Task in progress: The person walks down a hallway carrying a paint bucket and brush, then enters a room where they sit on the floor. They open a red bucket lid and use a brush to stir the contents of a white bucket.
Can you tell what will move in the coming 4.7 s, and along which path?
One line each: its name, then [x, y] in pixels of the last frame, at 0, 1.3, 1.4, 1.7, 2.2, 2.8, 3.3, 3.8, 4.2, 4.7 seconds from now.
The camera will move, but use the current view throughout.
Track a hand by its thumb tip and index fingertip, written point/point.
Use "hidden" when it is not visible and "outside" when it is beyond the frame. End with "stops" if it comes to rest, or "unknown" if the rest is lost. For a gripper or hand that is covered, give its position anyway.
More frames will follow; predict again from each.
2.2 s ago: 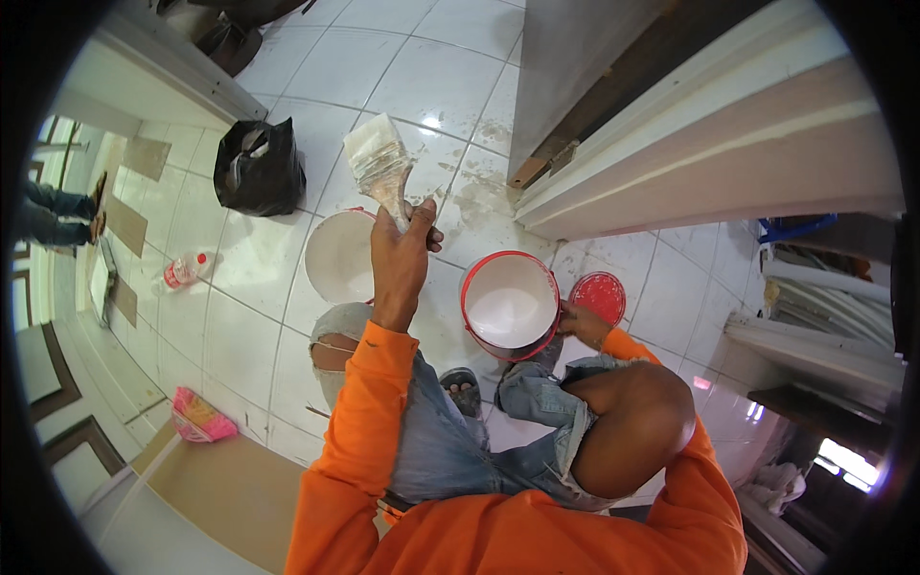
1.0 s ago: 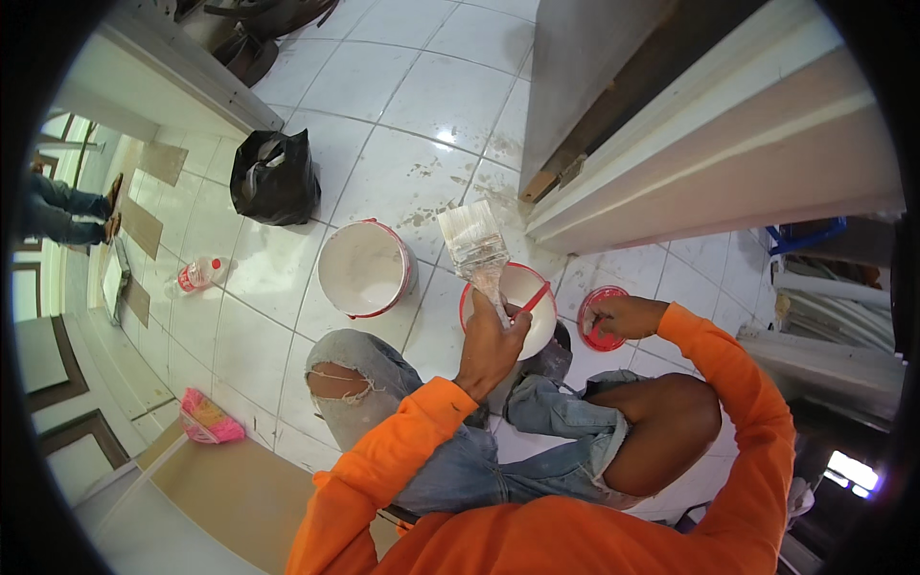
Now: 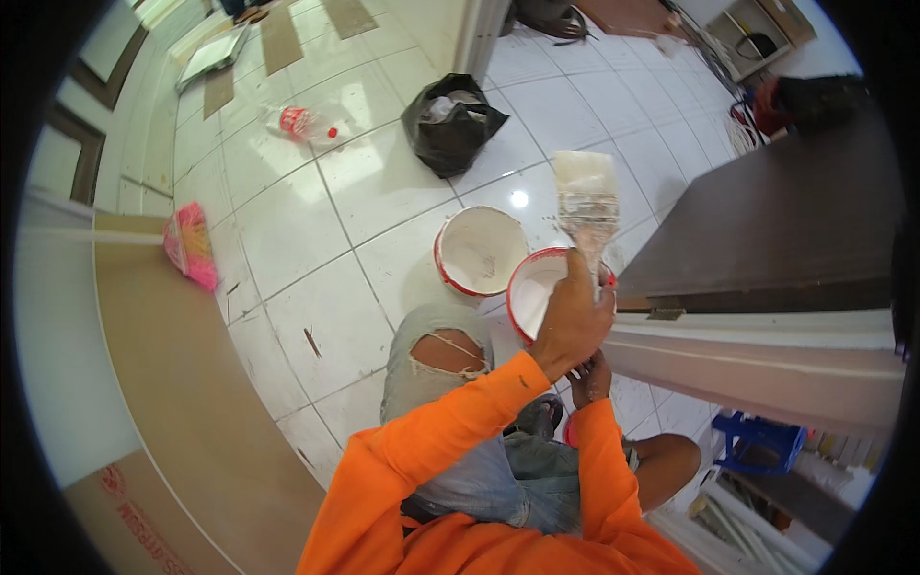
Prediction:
wide paintbrush: [588, 217] [568, 174] [565, 172] [560, 169] [559, 169] [573, 154] [602, 165] [620, 167] [571, 158] [550, 158]
labelled paint bucket with red rim: [546, 293] [544, 271] [542, 271] [540, 270] [542, 267] [558, 262] [564, 272] [570, 277] [553, 258] [542, 259]
left hand: [606, 288]/[590, 263] [591, 243]/[565, 222] [590, 241]/[563, 221] [588, 240]/[562, 220] [590, 239]/[567, 219] [613, 229]/[591, 212] [633, 246]/[614, 233] [654, 255]/[637, 239] [607, 233]/[588, 220] [590, 221]/[566, 213]
right hand: [596, 345]/[582, 340] [630, 300]/[630, 308] [631, 299]/[631, 307] [633, 296]/[633, 305] [635, 295]/[636, 303] [641, 302]/[627, 303] [619, 307]/[599, 303] [628, 303]/[608, 295] [640, 296]/[629, 296] [635, 283]/[632, 289]

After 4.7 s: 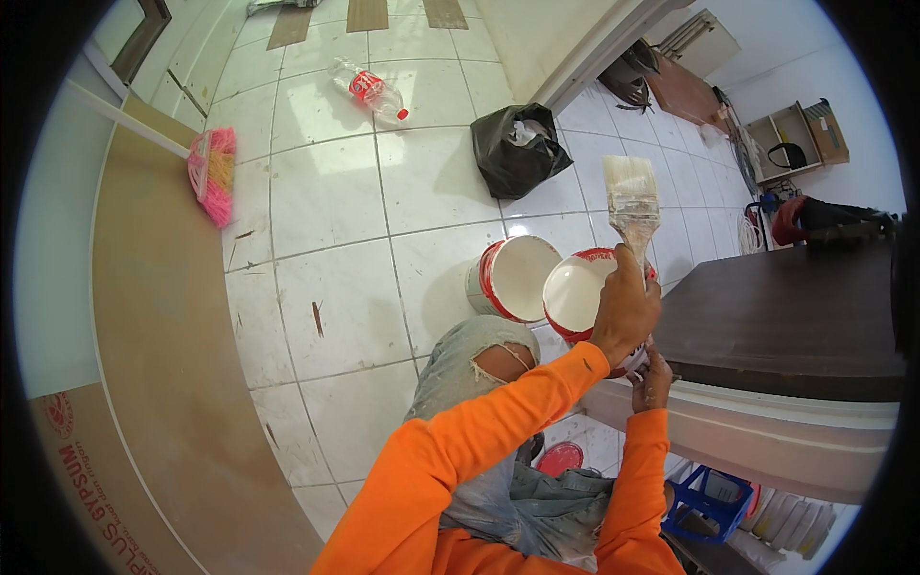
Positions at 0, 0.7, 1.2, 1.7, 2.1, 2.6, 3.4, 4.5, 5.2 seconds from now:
wide paintbrush: [634, 214] [628, 214] [631, 212] [650, 212] [663, 223] [670, 236] [683, 229] [605, 282] [641, 246]
labelled paint bucket with red rim: [585, 299] [585, 298] [586, 296] [596, 299] [598, 312] [596, 311] [595, 307] [599, 318] [601, 332]
left hand: [652, 277]/[633, 265] [649, 275]/[630, 260] [651, 276]/[631, 258] [674, 284]/[660, 269] [688, 295]/[674, 281] [689, 307]/[674, 292] [703, 312]/[682, 281] [723, 348]/[702, 320] [718, 376]/[701, 341]
right hand: [652, 340]/[645, 345] [659, 336]/[652, 341] [658, 337]/[652, 340] [656, 349]/[639, 347] [636, 357]/[619, 347] [640, 344]/[624, 337] [697, 272]/[689, 272] [638, 264]/[646, 262] [675, 230]/[670, 222]

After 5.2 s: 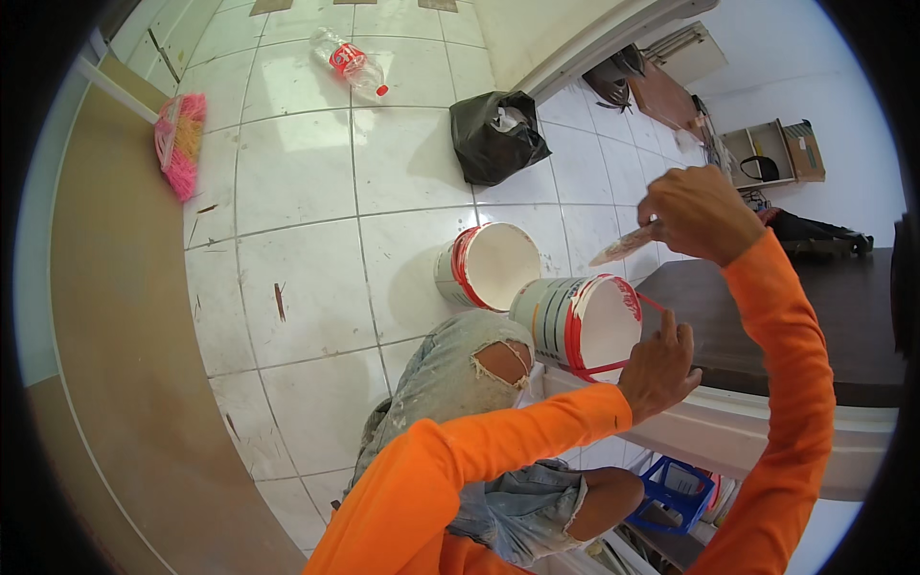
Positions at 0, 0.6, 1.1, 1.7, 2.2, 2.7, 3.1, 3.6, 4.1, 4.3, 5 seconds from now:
wide paintbrush: [628, 243] [596, 280] [636, 253] [610, 273] [630, 258] [599, 290] [599, 285] [591, 298] [601, 279] [597, 287] [628, 256]
right hand: [663, 230]/[658, 222] [625, 258]/[614, 257] [671, 239]/[667, 231] [636, 265]/[641, 251] [654, 242]/[657, 240] [625, 277]/[630, 256] [633, 261]/[630, 251] [597, 260]/[593, 249] [616, 253]/[613, 238] [610, 263]/[603, 248] [656, 237]/[643, 227]

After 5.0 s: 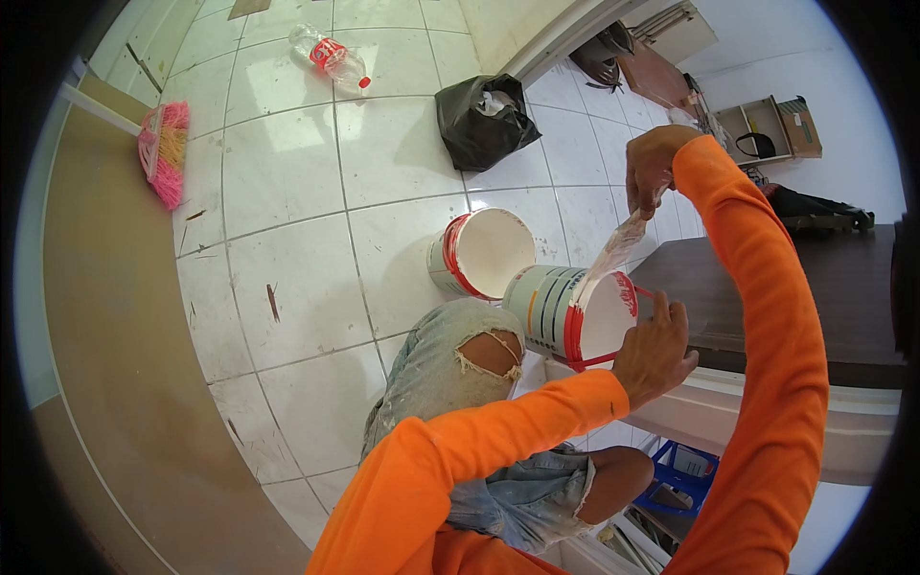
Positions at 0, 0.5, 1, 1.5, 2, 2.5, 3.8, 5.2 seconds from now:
wide paintbrush: [625, 237] [631, 232] [549, 275] [569, 298] [568, 308] [563, 356] [586, 368] [547, 333]
labelled paint bucket with red rim: [572, 313] [580, 342] [553, 398] [533, 411] [540, 402] [525, 392] [499, 407] [507, 399]
left hand: [690, 354]/[671, 321] [688, 415]/[680, 373] [639, 461]/[627, 436] [620, 481]/[609, 455] [615, 465]/[608, 436] [585, 456]/[586, 429] [544, 478]/[545, 456] [556, 461]/[556, 446]
right hand: [653, 216]/[639, 206] [673, 229]/[659, 223] [578, 293]/[573, 282] [597, 317]/[592, 305] [593, 317]/[589, 314] [592, 348]/[590, 344] [607, 361]/[601, 358] [578, 325]/[570, 316]

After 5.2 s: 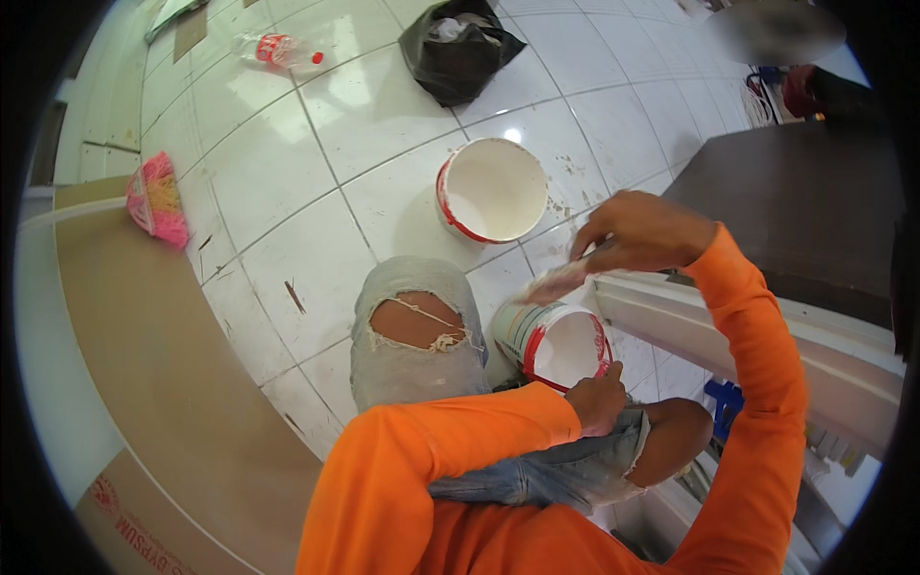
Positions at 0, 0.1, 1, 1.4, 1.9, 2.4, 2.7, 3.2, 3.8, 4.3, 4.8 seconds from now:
wide paintbrush: [561, 280] [568, 241] [586, 224] [573, 242] [622, 283] [607, 264] [589, 235] [580, 204] [578, 104] [548, 73] [549, 66]
labelled paint bucket with red rim: [553, 344] [553, 339] [550, 341] [546, 340] [547, 314] [572, 296] [559, 288] stops
red bucket lid: [606, 381] [606, 381] [606, 381] [606, 381] [606, 381] [606, 381] [606, 381] [606, 381] [621, 376] [586, 291] [588, 285]
left hand: [604, 415]/[604, 396] [605, 413]/[605, 392] [601, 418]/[601, 395] [611, 408]/[600, 387] [635, 326]/[619, 344] [615, 288]/[613, 308] [590, 283]/[574, 294] [599, 240]/[598, 254] [629, 156]/[630, 169] [607, 113]/[615, 130] [610, 106]/[621, 125]
right hand: [596, 266]/[588, 254] [615, 234]/[605, 222] [618, 253]/[613, 236] [609, 263]/[598, 261] [637, 338]/[650, 324] [670, 421]/[657, 424] [563, 445]/[559, 447] [567, 454]/[568, 454] [645, 392]/[642, 379] [555, 334]/[562, 319] [554, 318]/[558, 300]

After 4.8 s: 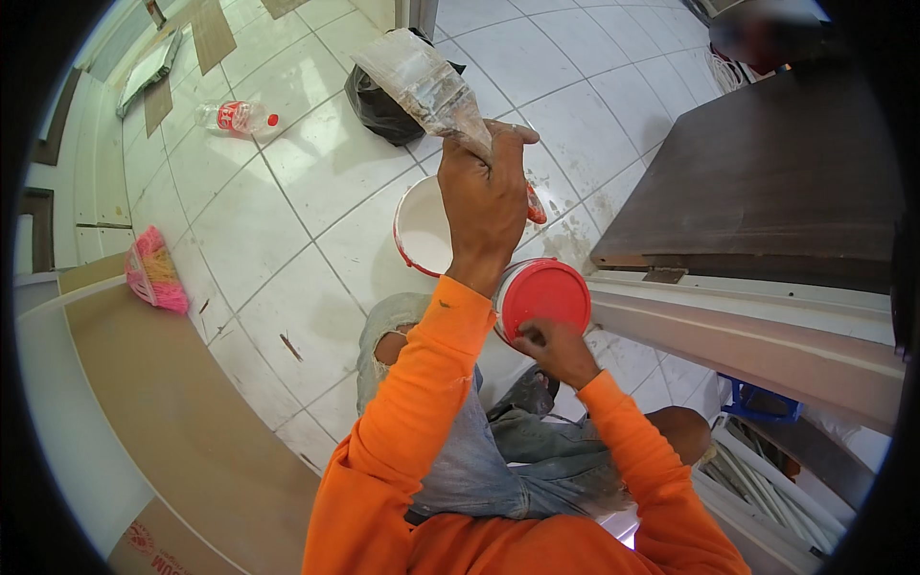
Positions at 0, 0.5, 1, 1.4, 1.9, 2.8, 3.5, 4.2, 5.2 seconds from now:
wide paintbrush: [443, 105] [435, 107] [399, 111] [392, 116] [382, 118] [351, 116] [280, 149] [259, 168] [262, 398]
labelled paint bucket with red rim: [536, 303] [536, 303] [536, 303] [536, 303] [536, 303] [534, 307] [564, 249] stops
red bucket lid: [548, 302] [533, 302] [541, 299] [546, 305] [544, 310] [543, 308] [579, 249] stops
white bucket with red handle: [424, 226] [424, 226] [424, 226] [424, 226] [424, 226] [424, 226] [424, 226] [432, 221] [441, 245]
left hand: [510, 128]/[533, 141] [507, 130]/[529, 141] [478, 131]/[498, 135] [470, 129]/[494, 132] [462, 129]/[490, 123] [427, 117]/[452, 94] [352, 129]/[373, 100] [316, 131]/[318, 99] [303, 387]/[313, 361]
right hand: [529, 336]/[531, 317] [565, 199]/[594, 188] [502, 281]/[517, 270] [576, 298]/[595, 293] [573, 212]/[590, 201] [587, 318]/[599, 317] [551, 292]/[539, 281] [434, 139]/[436, 159] [457, 193]/[449, 201]

